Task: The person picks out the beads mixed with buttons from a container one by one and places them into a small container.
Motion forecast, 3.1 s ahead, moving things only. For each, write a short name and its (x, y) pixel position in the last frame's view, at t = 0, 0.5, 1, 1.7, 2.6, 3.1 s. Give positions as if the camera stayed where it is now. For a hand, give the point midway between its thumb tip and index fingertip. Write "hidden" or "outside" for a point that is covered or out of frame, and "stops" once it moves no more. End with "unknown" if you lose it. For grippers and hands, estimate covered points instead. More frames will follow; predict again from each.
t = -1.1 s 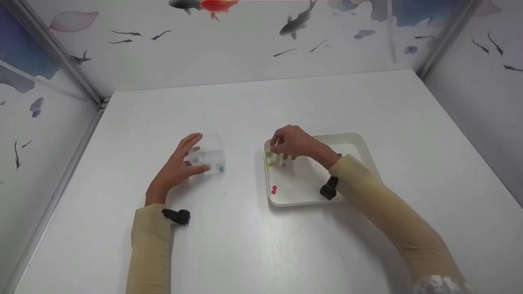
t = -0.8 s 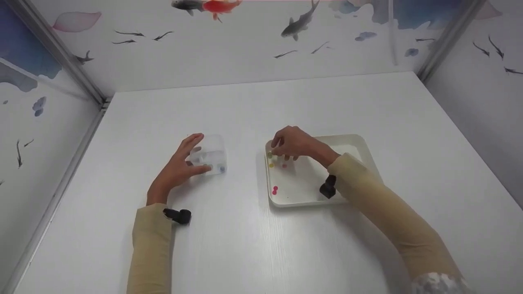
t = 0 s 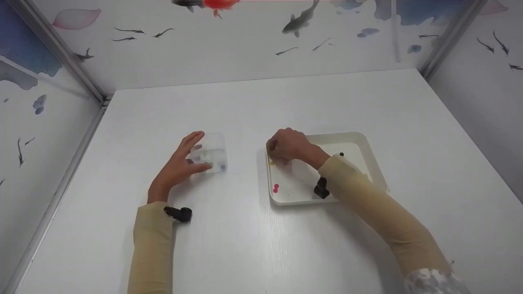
small pale yellow bead: hidden hidden (268, 144) (248, 133) (219, 142) (211, 149)
right hand: (275, 155) (276, 154) (273, 148) (253, 137) (224, 146) (216, 152)

